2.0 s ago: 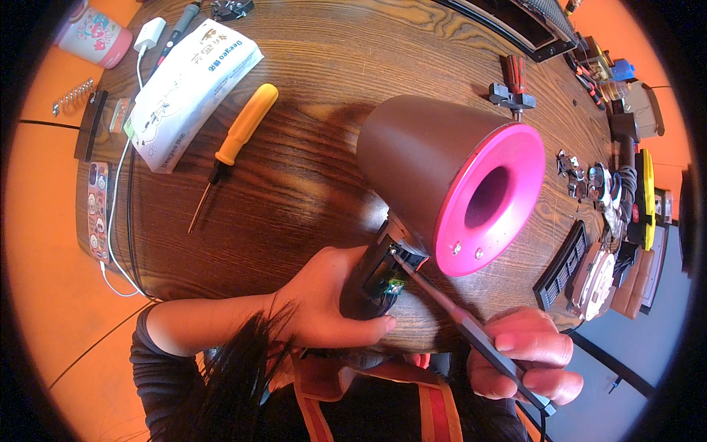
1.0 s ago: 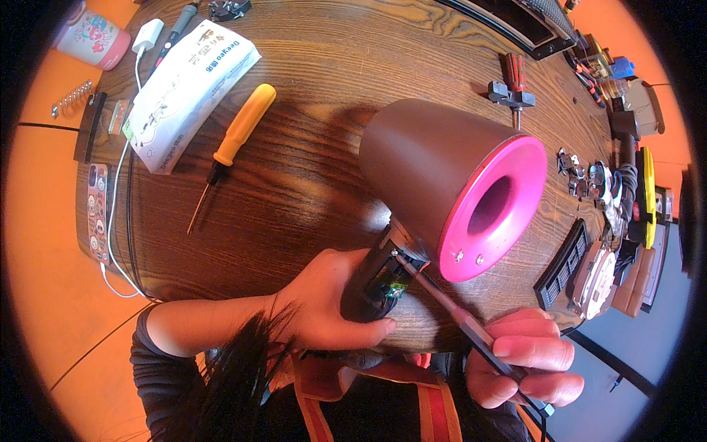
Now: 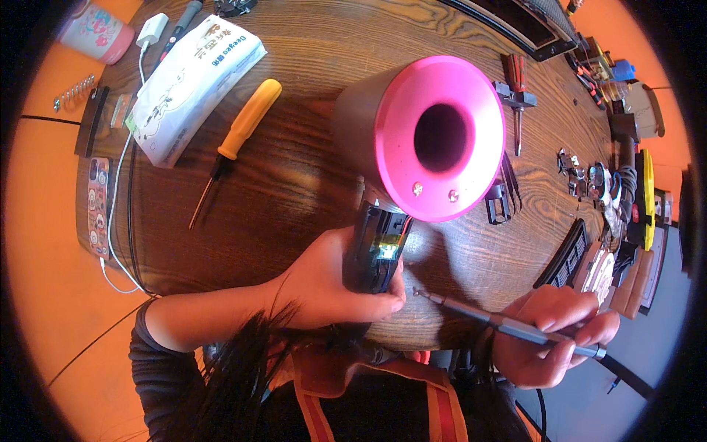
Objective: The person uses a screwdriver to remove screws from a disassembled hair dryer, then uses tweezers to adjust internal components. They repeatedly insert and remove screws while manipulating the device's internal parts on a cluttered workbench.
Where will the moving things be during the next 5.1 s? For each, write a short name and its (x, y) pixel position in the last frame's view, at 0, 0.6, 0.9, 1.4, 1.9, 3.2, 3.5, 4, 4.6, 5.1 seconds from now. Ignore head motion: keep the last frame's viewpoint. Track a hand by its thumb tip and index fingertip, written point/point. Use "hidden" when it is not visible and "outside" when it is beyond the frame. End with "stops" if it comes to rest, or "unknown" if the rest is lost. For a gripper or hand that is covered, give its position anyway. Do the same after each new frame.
gray and pink hair dryer: (403, 182) (421, 192) (423, 194) (423, 193) (417, 189) (385, 158) stops
gray precision screwdriver: (510, 326) (494, 289) (492, 292) (440, 315) (444, 312) (489, 248) (494, 240) (488, 229) hidden hidden
tiny silver screw: (415, 292) (393, 237) (392, 233) (396, 231) (395, 227) hidden hidden hidden hidden hidden
left hand: (401, 310)/(398, 279) (397, 312)/(392, 287) (394, 316)/(392, 289) (399, 315)/(393, 280) (397, 309)/(389, 281) (373, 223)/(377, 214) (367, 213)/(378, 201) (385, 221)/(382, 206) (408, 232)/(395, 224) (415, 240)/(409, 230)
right hand: (564, 364)/(583, 335) (540, 331)/(565, 308) (519, 342)/(560, 315) (404, 359)/(463, 388) (408, 355)/(471, 379) (546, 265)/(554, 246) (552, 257)/(556, 239) (553, 247)/(550, 232) outside/(435, 434) (407, 395)/(411, 397)

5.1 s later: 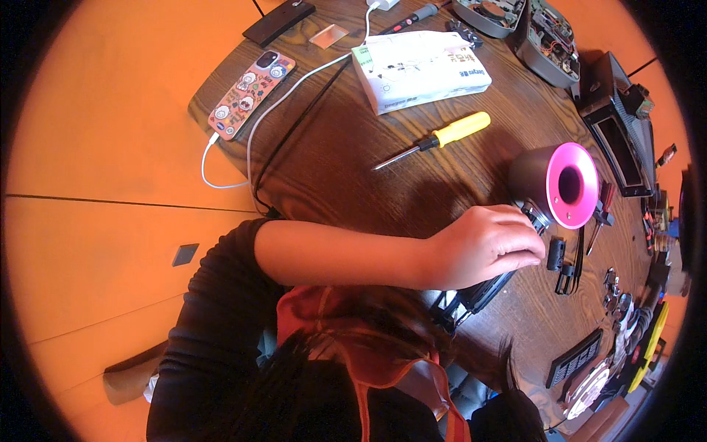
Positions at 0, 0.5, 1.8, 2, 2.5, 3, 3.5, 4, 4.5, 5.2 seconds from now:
gray precision screwdriver: hidden hidden (573, 341) (572, 332) (574, 310) (569, 296) (538, 294) (496, 296) stops
tiny silver screw: hidden hidden hidden (517, 205) (516, 221) (517, 233) (519, 227) (520, 220) (521, 214) (521, 215)
left hand: (532, 267)/(535, 257) (535, 268)/(546, 255) (508, 220)/(520, 208) (502, 206)/(519, 192) (502, 223)/(522, 203) (504, 234)/(515, 211) (507, 227)/(520, 217) (496, 219)/(521, 216) (498, 221)/(520, 202) (496, 226)/(504, 208)
right hand: (462, 393)/(462, 397) (460, 381)/(466, 387) (615, 368)/(620, 284) (594, 385)/(626, 315) (576, 344)/(612, 299) (567, 318)/(602, 287) (525, 346)/(540, 280) (434, 343)/(505, 278) (432, 341)/(509, 266) (435, 352)/(512, 265)

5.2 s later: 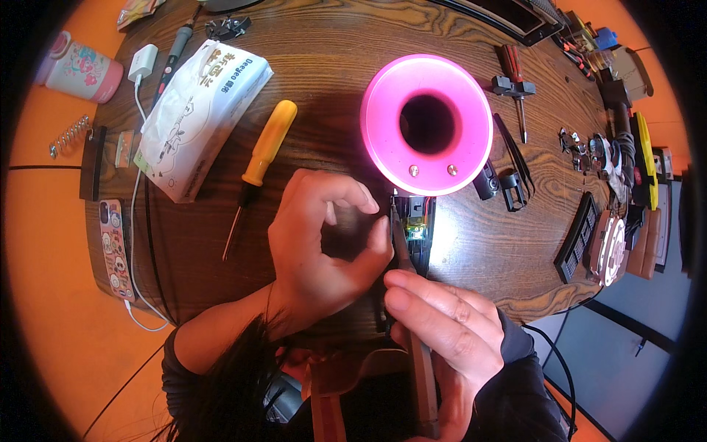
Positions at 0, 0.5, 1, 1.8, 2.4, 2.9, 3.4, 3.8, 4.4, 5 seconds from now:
gray and pink hair dryer: (420, 176) (420, 176) (420, 176) (420, 176) (420, 176) (420, 176) (420, 176) (420, 176) (426, 170) (416, 143)
gray precision screwdriver: (413, 315) (475, 308) (511, 254) (508, 271) (469, 321) (456, 304) (456, 303) (445, 308) (474, 296) (515, 235)
left hand: (379, 218)/(366, 203) (378, 213)/(366, 197) (387, 213)/(389, 197) (375, 215)/(370, 193) (379, 230)/(365, 192) (389, 227)/(369, 189) (389, 228)/(370, 191) (394, 228)/(370, 192) (440, 264)/(407, 193) (416, 257)/(385, 202)
right hand: (391, 383)/(399, 295) (463, 358)/(458, 272) (504, 271)/(511, 217) (481, 296)/(507, 240) (441, 333)/(464, 297) (428, 311)/(442, 270) (421, 308)/(435, 272) (423, 300)/(436, 258) (435, 300)/(444, 246) (569, 299)/(621, 278)

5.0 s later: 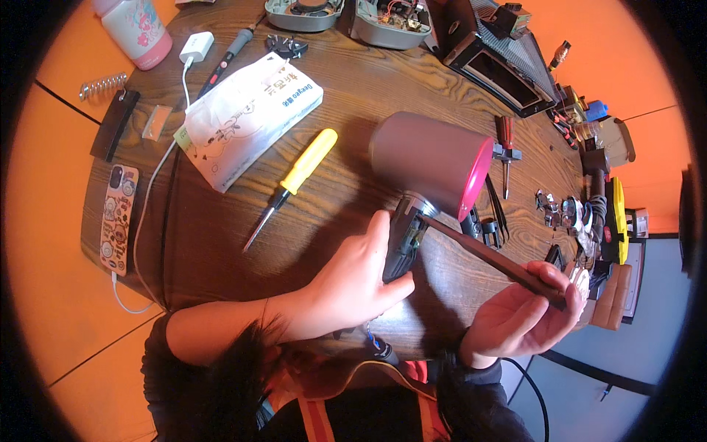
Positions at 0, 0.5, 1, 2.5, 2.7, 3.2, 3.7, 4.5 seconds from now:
gray and pink hair dryer: (423, 186) (408, 193) (401, 195) (399, 196) (399, 195) (401, 197) stops
gray precision screwdriver: (494, 259) (465, 248) (454, 251) (446, 249) (442, 251) (444, 248) (451, 248) (451, 247)
left hand: (409, 278)/(389, 230) (384, 280)/(368, 226) (384, 274)/(363, 225) (375, 274)/(364, 222) (376, 275)/(365, 222) (375, 276)/(364, 221) (377, 274)/(368, 223) (383, 276)/(364, 224)
right hand: (535, 304)/(575, 290) (478, 266)/(498, 252) (460, 274)/(481, 260) (459, 268)/(456, 248) (444, 265)/(449, 246) (455, 263)/(457, 245) (456, 258)/(462, 238) (459, 260)/(467, 248)

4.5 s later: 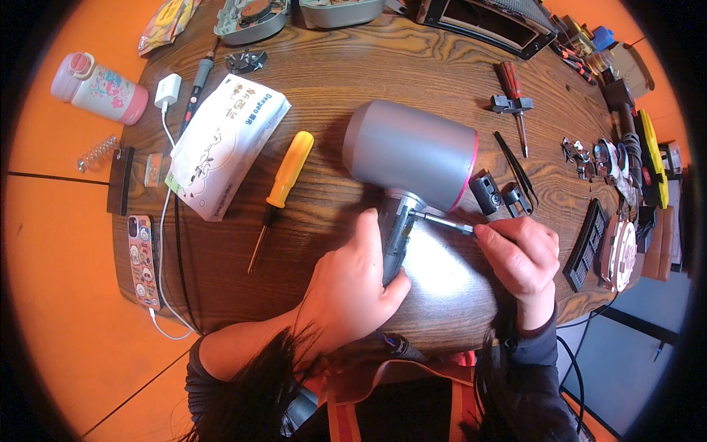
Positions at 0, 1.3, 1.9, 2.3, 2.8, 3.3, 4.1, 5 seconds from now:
right hand: (480, 241)/(484, 228) (476, 240)/(480, 221) (472, 238)/(470, 232) (479, 244)/(483, 222) (482, 244)/(488, 230) (473, 246)/(483, 239) (467, 251)/(475, 231) (473, 247)/(471, 230)

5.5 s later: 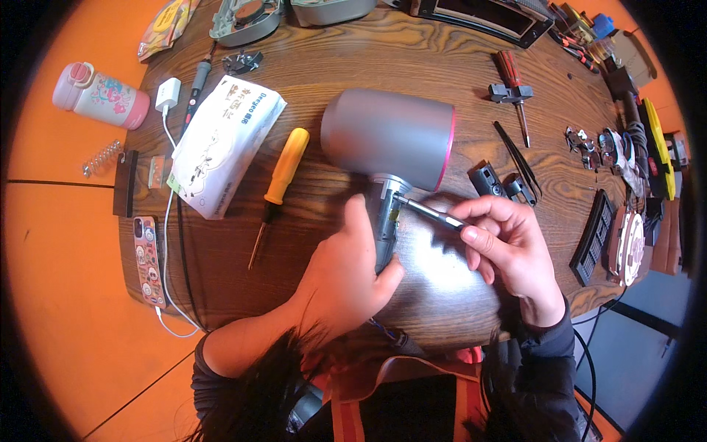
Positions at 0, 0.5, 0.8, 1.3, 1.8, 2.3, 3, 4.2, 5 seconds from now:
gray and pink hair dryer: (391, 167) (389, 165) (392, 164) (385, 150) (412, 163) (407, 160) (405, 156) (393, 148) (365, 142)
gray precision screwdriver: (453, 222) (455, 220) (455, 220) (540, 192) (529, 182) (523, 190) (515, 198) (511, 200) (497, 202)
left hand: (390, 257)/(360, 204) (393, 258)/(360, 205) (392, 256)/(366, 202) (417, 269)/(411, 171) (440, 290)/(417, 179) (437, 287)/(415, 180) (437, 280)/(415, 182) (406, 241)/(414, 189) (415, 245)/(395, 172)
right hand: (462, 238)/(453, 216) (459, 233)/(456, 216) (466, 233)/(461, 217) (547, 212)/(537, 186) (541, 217)/(528, 191) (535, 221)/(522, 195) (526, 225)/(512, 199) (521, 226)/(509, 200) (504, 223)/(498, 194)

